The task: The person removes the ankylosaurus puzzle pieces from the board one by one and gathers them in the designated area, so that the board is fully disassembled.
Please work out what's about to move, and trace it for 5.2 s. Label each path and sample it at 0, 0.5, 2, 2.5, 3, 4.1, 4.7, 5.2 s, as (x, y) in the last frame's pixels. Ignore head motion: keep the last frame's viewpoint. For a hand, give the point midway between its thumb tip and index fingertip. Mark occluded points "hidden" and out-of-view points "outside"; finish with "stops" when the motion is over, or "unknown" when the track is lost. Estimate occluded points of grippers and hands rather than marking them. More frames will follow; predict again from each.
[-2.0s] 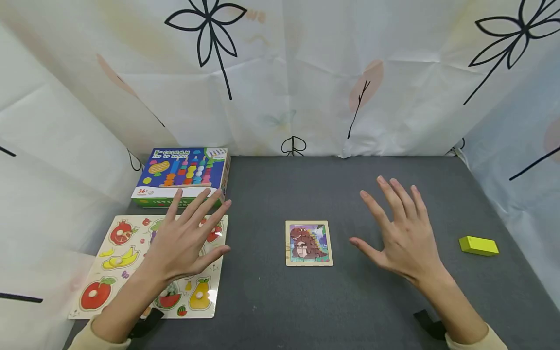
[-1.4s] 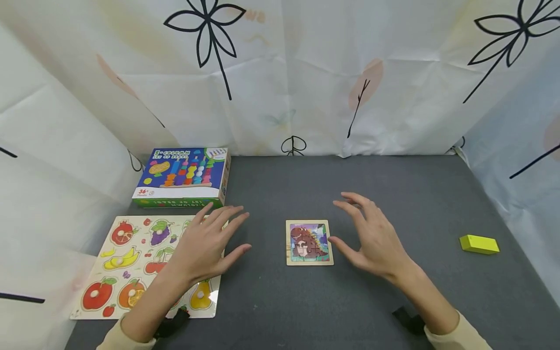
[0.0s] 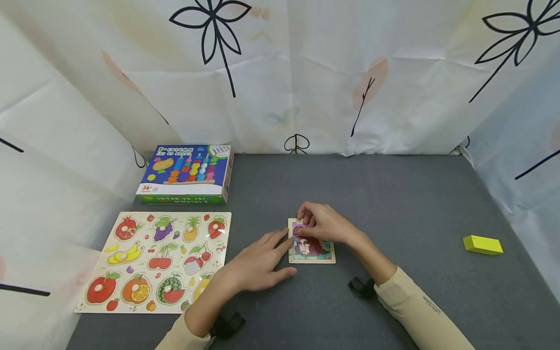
purple and red corner puzzle piece: (298, 227) (298, 226) (302, 227) (327, 219) (340, 215) (337, 216) hidden hidden
right hand: (296, 228) (295, 228) (303, 227) (330, 218) (343, 214) (337, 216) (315, 225) (303, 229)

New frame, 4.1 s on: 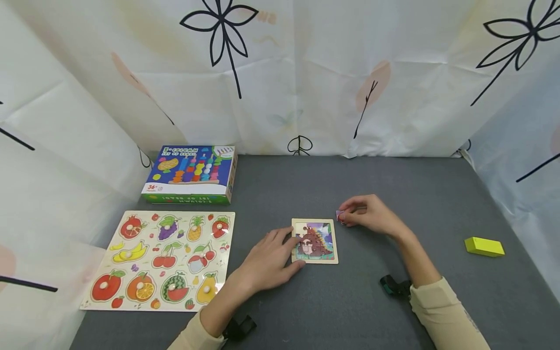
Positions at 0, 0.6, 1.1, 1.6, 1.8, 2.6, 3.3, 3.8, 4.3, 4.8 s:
purple and red edge puzzle piece: (313, 228) (313, 228) (310, 228) (312, 226) (312, 226) (312, 227) (339, 222) (358, 215) stops
left hand: (302, 251) (314, 260) stops
right hand: (340, 217) (319, 225) (306, 230) (306, 232) (306, 232) (310, 227) (340, 220) (359, 214) stops

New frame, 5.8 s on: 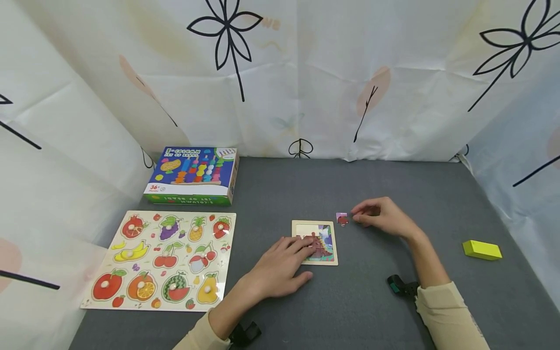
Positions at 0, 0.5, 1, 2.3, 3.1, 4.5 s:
white and green corner puzzle piece: (326, 230) (326, 230) (325, 231) (325, 230) (349, 225) (383, 218)
right hand: (354, 218) (337, 224) (322, 232) (322, 232) (349, 224) (384, 216)

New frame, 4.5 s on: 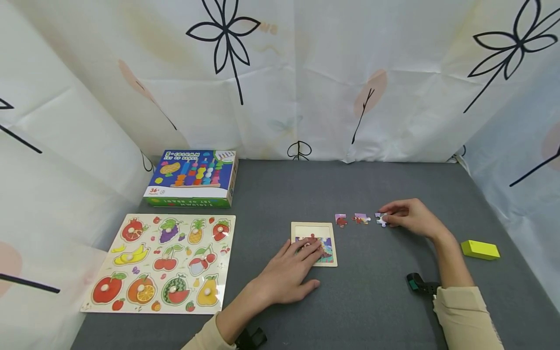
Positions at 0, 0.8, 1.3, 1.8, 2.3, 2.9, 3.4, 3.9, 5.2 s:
dinosaur face puzzle piece: (302, 240) (302, 240) (302, 240) (302, 240) (302, 240) (301, 243) (302, 241) (310, 240) (344, 238)
left hand: (322, 267) (321, 268) (319, 281) unknown
right hand: (382, 217) (379, 216) (358, 220) (322, 231) (300, 238) (298, 242) (299, 242) (307, 239) (344, 237)

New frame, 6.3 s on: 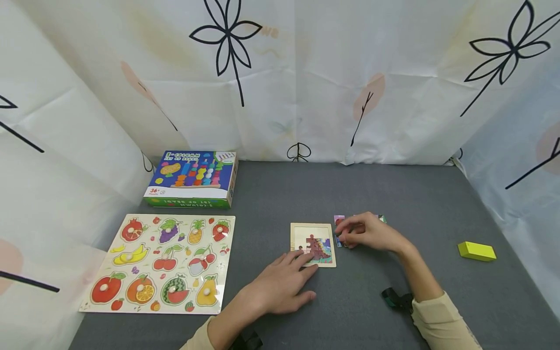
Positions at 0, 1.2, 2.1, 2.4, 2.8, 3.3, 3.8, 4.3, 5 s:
red dinosaur body puzzle piece: (313, 244) (313, 243) (316, 242) (324, 242) (347, 239) (363, 238) (366, 239) (369, 240) hidden
right hand: (339, 238) (312, 240) (318, 240) (328, 239) (347, 237) (362, 235) (364, 235) (368, 235) (349, 237)

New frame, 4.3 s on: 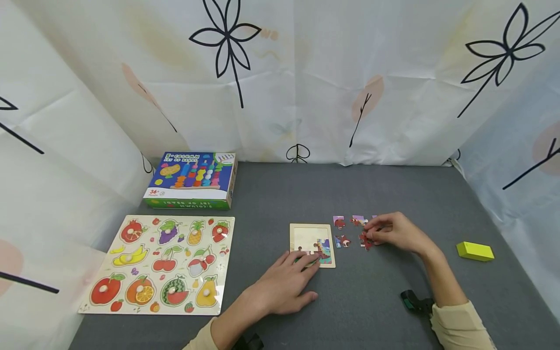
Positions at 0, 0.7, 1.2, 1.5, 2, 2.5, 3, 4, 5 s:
blue edge puzzle piece: (325, 245) (325, 245) (325, 245) (324, 244) (324, 244) (324, 245) (326, 249) (378, 241) (390, 241)
right hand: (366, 235) (348, 237) (330, 243) (322, 244) (321, 246) (323, 246) (327, 247) (381, 240) (392, 236)

